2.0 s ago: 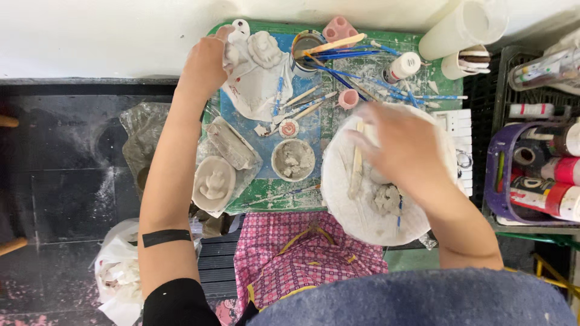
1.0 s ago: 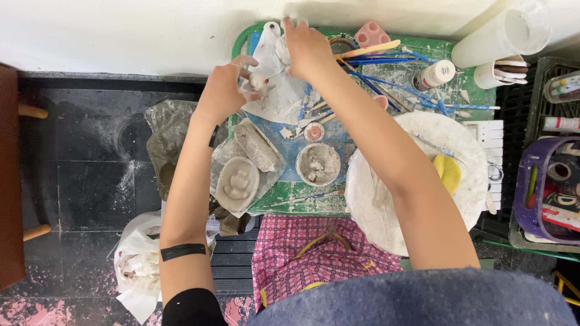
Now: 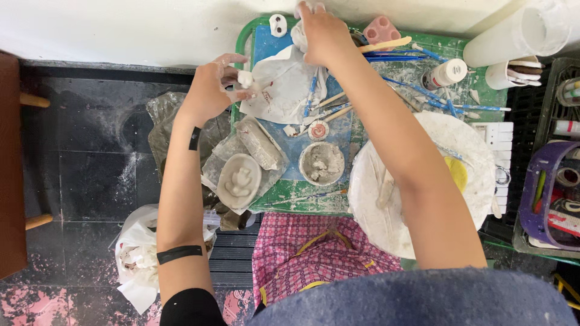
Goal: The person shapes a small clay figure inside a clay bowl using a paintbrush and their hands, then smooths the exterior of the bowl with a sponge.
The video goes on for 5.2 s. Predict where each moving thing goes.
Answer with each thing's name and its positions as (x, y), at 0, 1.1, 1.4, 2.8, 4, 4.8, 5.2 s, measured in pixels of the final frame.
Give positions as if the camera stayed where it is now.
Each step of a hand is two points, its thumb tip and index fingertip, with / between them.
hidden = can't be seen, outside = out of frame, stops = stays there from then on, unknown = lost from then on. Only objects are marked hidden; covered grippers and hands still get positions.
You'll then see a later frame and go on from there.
small white clay figurine: (246, 80) (223, 77) (216, 74) (218, 71) (279, 101) (319, 142) (340, 137)
round flower-like clay piece: (302, 34) (307, 22) (288, 19) (304, 38) stops
white paper napkin with red print: (284, 89) (269, 86) (259, 84) (254, 97) (322, 126) (331, 141) (339, 144)
left hand: (253, 95)/(247, 59) (228, 92)/(219, 57) (222, 91)/(210, 57) (225, 87)/(213, 55) (284, 121)/(281, 82) (323, 163)/(327, 123) (342, 160)/(352, 120)
right hand: (313, 55)/(302, 12) (275, 45)/(276, 43) (277, 41)/(277, 24) (279, 98)/(264, 67) (338, 118)/(334, 93) (333, 151)/(332, 129) (338, 154)/(337, 138)

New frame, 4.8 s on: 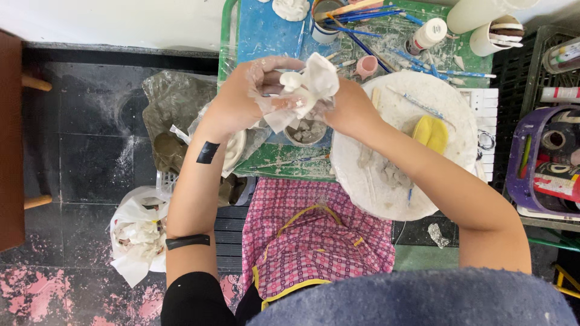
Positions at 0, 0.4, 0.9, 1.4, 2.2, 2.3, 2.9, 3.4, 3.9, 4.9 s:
small white clay figurine: (295, 85) (313, 78) (323, 68) (336, 59) (333, 58) (330, 57) (303, 51) (276, 46) (217, 15) (232, 31)
white paper napkin with red print: (310, 92) (323, 102) (334, 96) (343, 93) (332, 96) (329, 93) (318, 86) (309, 88) (289, 34) (250, 44)
left hand: (299, 106)/(302, 67) (316, 100)/(324, 61) (330, 87)/(336, 51) (340, 80)/(348, 44) (337, 77)/(344, 43) (335, 77)/(341, 43) (309, 69)/(312, 36) (282, 61)/(284, 26) (206, 15)/(216, 6) (239, 37)/(231, 20)
right hand: (315, 109)/(313, 86) (322, 115)/(320, 98) (326, 104)/(321, 80) (307, 102)/(306, 80) (309, 106)/(302, 90) (314, 103)/(306, 89) (312, 105)/(311, 82) (313, 90)/(313, 73) (317, 16)/(327, 1) (268, 43)/(280, 30)

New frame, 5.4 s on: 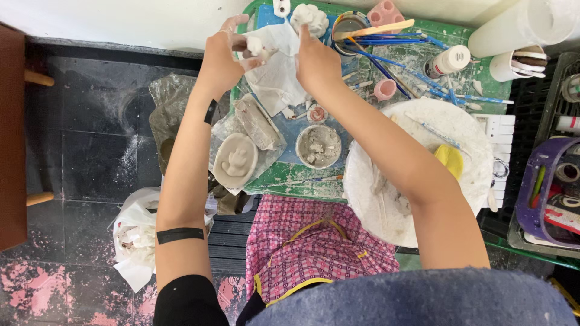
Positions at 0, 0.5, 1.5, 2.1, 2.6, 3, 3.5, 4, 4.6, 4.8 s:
small white clay figurine: (256, 48) (264, 41) (270, 31) (277, 32) stops
round flower-like clay piece: (309, 20) (309, 20) hidden hidden (299, 16) (281, 67) (285, 73) stops
white paper napkin with red print: (276, 69) (283, 69) (285, 62) (288, 63) (275, 66) (275, 66) (275, 66) (268, 67) stops
left hand: (262, 63)/(246, 17) (264, 56)/(257, 13) (272, 47)/(263, 5) (278, 45)/(275, 8) (278, 45)/(276, 8) (278, 45)/(275, 6) (263, 64)/(260, 24) (255, 73)/(253, 45) (238, 69)/(244, 59) (232, 66)/(244, 58)
right hand: (300, 60)/(307, 26) (298, 40)/(306, 47) (316, 31)/(305, 4) (311, 43)/(314, 16) (299, 37)/(307, 7) (286, 93)/(280, 47) (298, 89)/(281, 52) (290, 94)/(283, 51) (293, 93)/(288, 50) (298, 91)/(290, 46)

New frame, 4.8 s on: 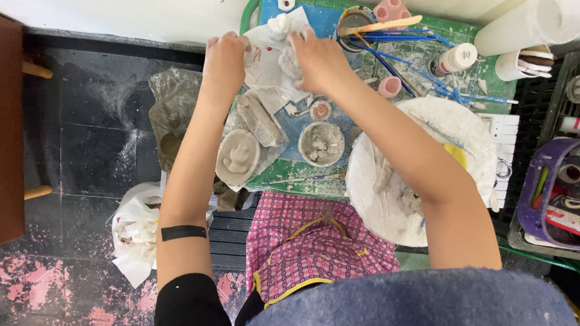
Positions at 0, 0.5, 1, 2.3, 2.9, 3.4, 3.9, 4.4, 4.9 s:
white paper napkin with red print: (269, 58) (274, 60) (286, 50) (279, 50) (280, 50) (284, 63) stops
oval clay bowl with small figure inside: (237, 157) (237, 157) (237, 157) (237, 157) (237, 157) (237, 157) (236, 154) (234, 159) (354, 180)
clay-smeared light blue sculpting tool: hidden hidden (320, 58) (307, 88) (318, 93) (333, 97) stops
left hand: (235, 57)/(247, 50) (245, 59)/(247, 51) (287, 89)/(277, 80) (289, 82)/(274, 64) (295, 83)/(277, 67) (283, 81)/(267, 67) (253, 175)/(216, 135) (253, 180)/(210, 144) (360, 215)/(351, 167)
right hand: (301, 85)/(295, 38) (302, 77)/(294, 46) (336, 74)/(322, 60) (326, 76)/(322, 69) (335, 76)/(325, 64) (331, 75)/(326, 66) (308, 151)/(307, 142) (370, 210)/(370, 196) (357, 205)/(372, 167)

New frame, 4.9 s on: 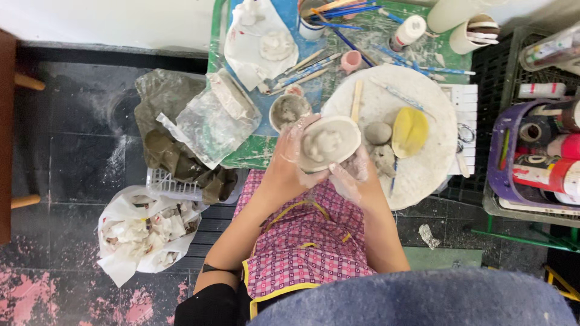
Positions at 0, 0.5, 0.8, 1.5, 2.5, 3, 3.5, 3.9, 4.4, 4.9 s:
oval clay bowl with small figure inside: (328, 143) (344, 147) (347, 148) (345, 149) (340, 158) (370, 130) (374, 130) (309, 121) (310, 145) (313, 157)
left hand: (333, 169)/(316, 117) (314, 174)/(312, 137) (313, 173)/(316, 139) (314, 165)/(312, 137) (347, 189)/(344, 134) (359, 131)/(392, 113) (368, 131)/(399, 115) (312, 159)/(324, 89) (293, 170)/(321, 115) (300, 181)/(327, 126)
right hand: (332, 165)/(343, 129) (353, 162)/(357, 136) (353, 165)/(360, 137) (349, 164)/(360, 140) (349, 176)/(345, 146) (369, 183)/(406, 138) (363, 179)/(406, 136) (438, 177)/(457, 136) (332, 184)/(356, 151) (319, 191)/(334, 153)

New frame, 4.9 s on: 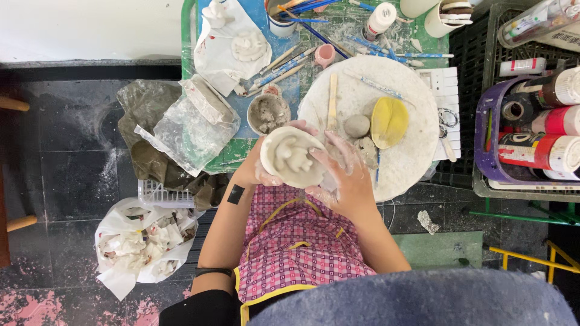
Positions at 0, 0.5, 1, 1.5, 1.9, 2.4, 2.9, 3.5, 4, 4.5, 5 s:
oval clay bowl with small figure inside: (294, 157) (293, 158) (301, 154) (291, 145) (295, 145) (245, 147) (221, 138) (250, 140) (300, 149) (298, 150) (303, 147)
thin blue paintbrush: (378, 166) (378, 166) (378, 166) (378, 166) (378, 166) (378, 166) (381, 167) (441, 182) (491, 106) outside (510, 6)
left hand: (280, 183)/(305, 124) (274, 179)/(306, 123) (300, 185)/(308, 122) (281, 174)/(289, 116) (279, 168)/(293, 119) (216, 143)/(254, 116) (179, 134)/(222, 108) (214, 131)/(258, 114) (265, 139)/(311, 129) (269, 139)/(309, 132) (279, 143)/(308, 129)
right hand: (303, 190)/(313, 151) (312, 195)/(327, 155) (289, 186)/(318, 122) (275, 175)/(311, 114) (280, 178)/(327, 110) (425, 134)/(430, 123) (390, 180)/(379, 170) (453, 197)/(464, 192) (495, 108)/(505, 115) outside (495, 14)/(496, 7)

